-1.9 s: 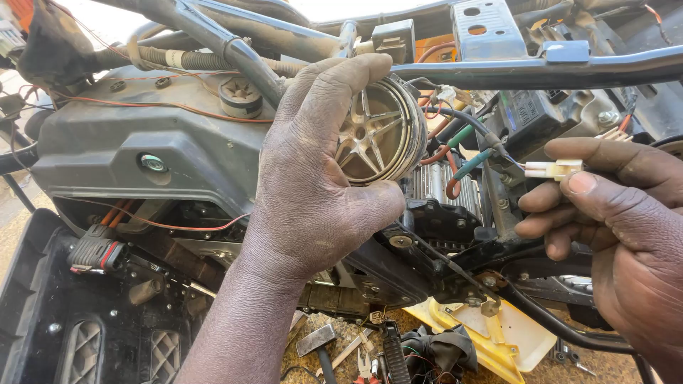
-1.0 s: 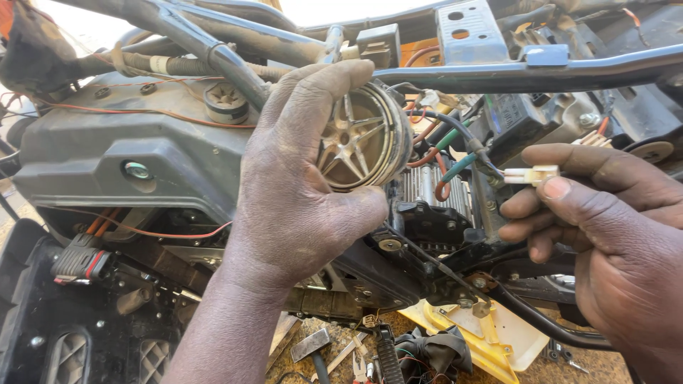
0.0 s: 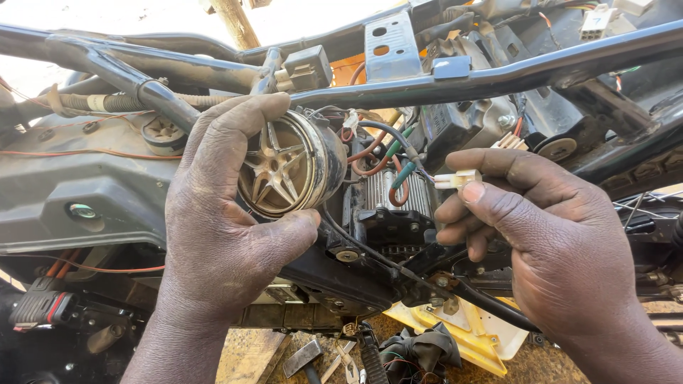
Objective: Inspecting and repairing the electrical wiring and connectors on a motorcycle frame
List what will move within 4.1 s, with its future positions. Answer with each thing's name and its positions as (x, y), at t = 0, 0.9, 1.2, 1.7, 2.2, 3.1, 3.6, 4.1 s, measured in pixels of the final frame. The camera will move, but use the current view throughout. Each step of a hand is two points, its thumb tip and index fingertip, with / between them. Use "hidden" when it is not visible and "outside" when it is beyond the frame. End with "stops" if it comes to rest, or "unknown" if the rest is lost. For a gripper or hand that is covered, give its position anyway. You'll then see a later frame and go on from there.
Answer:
round black lamp with star-shaped grille: (288, 165) (268, 142) (265, 140) (272, 143) (274, 141) (276, 154) (284, 156) (282, 159)
left hand: (298, 215)/(282, 101) (230, 196)/(195, 70) (221, 198)/(195, 69) (230, 203)/(199, 69) (227, 198)/(205, 65) (265, 206)/(218, 87) (277, 206)/(229, 92) (283, 209)/(232, 94)
right hand: (471, 188)/(449, 165) (465, 189)/(442, 167) (457, 190)/(436, 170) (459, 195)/(436, 169) (462, 193)/(439, 169) (472, 185)/(451, 164) stops

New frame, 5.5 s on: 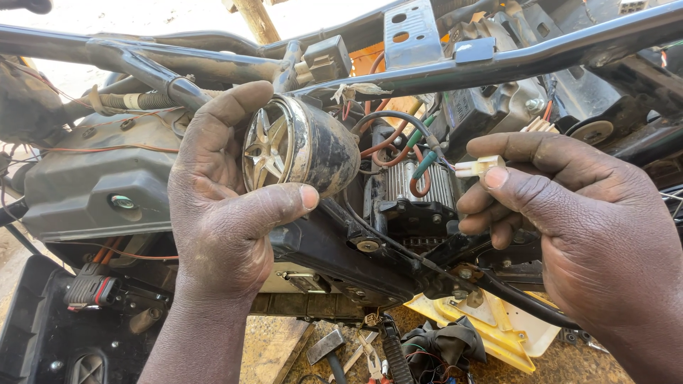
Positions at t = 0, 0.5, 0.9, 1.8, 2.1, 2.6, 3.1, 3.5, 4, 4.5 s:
round black lamp with star-shaped grille: (300, 147) (299, 148) (300, 149) (298, 151) (289, 152) (287, 154) stops
right hand: (494, 173)/(470, 152) (494, 172)/(470, 151) (495, 173)/(471, 151) (498, 167)/(478, 149) (501, 173)/(475, 152) (505, 174)/(482, 152) (513, 173)/(487, 148) (506, 182)/(485, 149) (508, 175)/(489, 143) (512, 172)/(492, 140)

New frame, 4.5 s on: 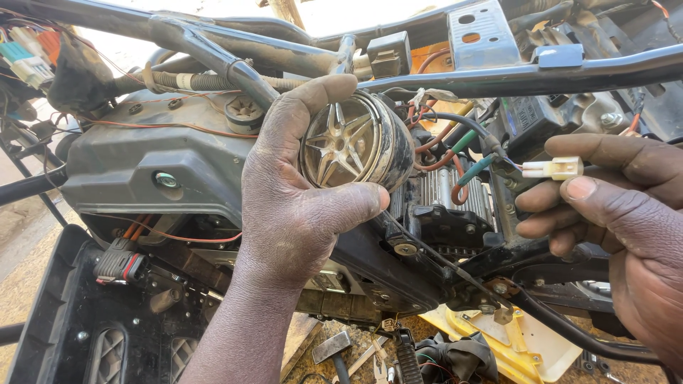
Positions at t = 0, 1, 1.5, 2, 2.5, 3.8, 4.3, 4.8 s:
round black lamp with star-shaped grille: (354, 144) (372, 149) (368, 153) (430, 184) (433, 188) (426, 183) (438, 167) (387, 133)
small white two-pin connector: (553, 169) (549, 171) (547, 175) (530, 185) (524, 182) (536, 179) (557, 144) (548, 157)
left hand: (381, 198)/(348, 83) (387, 204)/(377, 96) (380, 206)/(381, 102) (412, 235)/(459, 140) (429, 224)/(448, 140) (440, 212)/(422, 132) (447, 197)/(443, 110) (417, 178)/(378, 61)
right hand: (578, 184)/(554, 150) (570, 182)/(548, 152) (570, 187)/(542, 156) (548, 196)/(521, 167) (532, 208)/(511, 164) (556, 208)/(531, 163) (595, 190)/(558, 130) (588, 191)/(560, 142)

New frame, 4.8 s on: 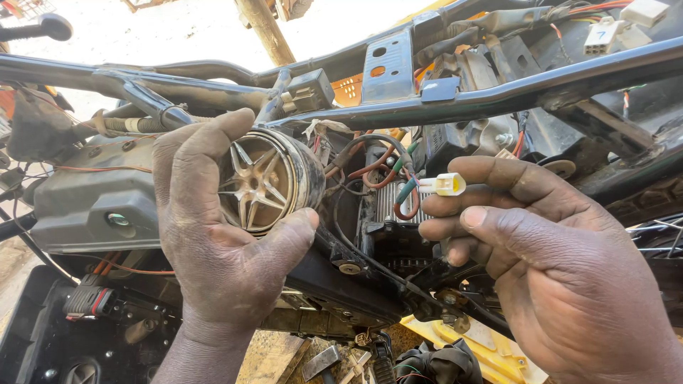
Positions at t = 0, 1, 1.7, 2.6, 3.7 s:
round black lamp with star-shaped grille: (267, 181) (365, 203) (371, 208) (361, 210) (361, 210)
small white two-pin connector: (442, 185) (443, 186) (434, 195) (432, 190) (404, 225)
left hand: (306, 218)/(247, 120) (384, 242)/(365, 167) (372, 242)/(364, 171) (407, 312)/(419, 299) (400, 317)/(411, 306)
right hand: (474, 217)/(454, 168) (478, 221)/(456, 172) (467, 225)/(446, 182) (468, 225)/(441, 173) (424, 246)/(408, 210)

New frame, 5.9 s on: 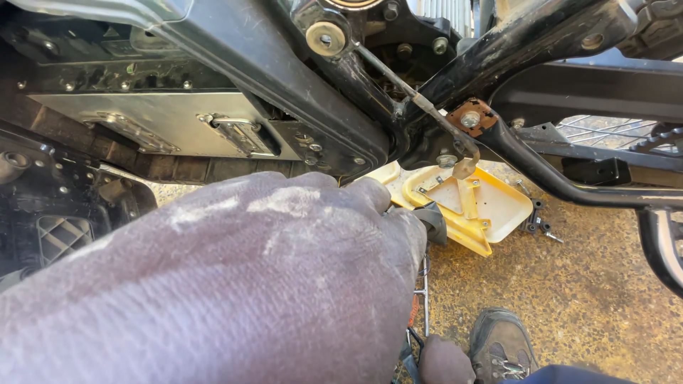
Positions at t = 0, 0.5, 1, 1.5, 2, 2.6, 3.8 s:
short green wire with stripped ends: hidden hidden hidden (438, 140) (491, 177) (513, 160) (498, 160)
left hand: (256, 228)/(261, 225) (327, 240)/(322, 231) (311, 235)/(300, 221) (433, 195)/(453, 187) (517, 169)/(517, 197) (558, 226)/(496, 193) (514, 208)/(446, 191)

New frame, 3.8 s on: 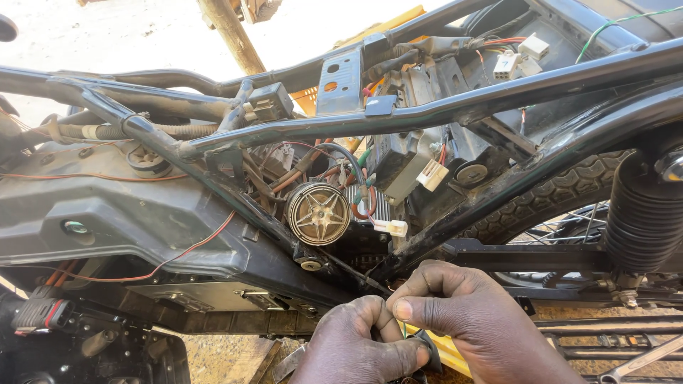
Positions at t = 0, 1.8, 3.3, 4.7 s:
white multi-pin connector: (432, 175) (406, 165) (413, 170) (415, 171)
short green wire with stripped ends: (404, 330) (420, 282) (519, 182) (513, 189)
left hand: (426, 353)/(386, 345) (392, 170)/(412, 133) (403, 169)/(422, 154) (407, 170)/(421, 160)
right hand: (402, 312)/(405, 313) (449, 291)/(448, 263) (474, 178)/(466, 153) (457, 188)/(450, 156)

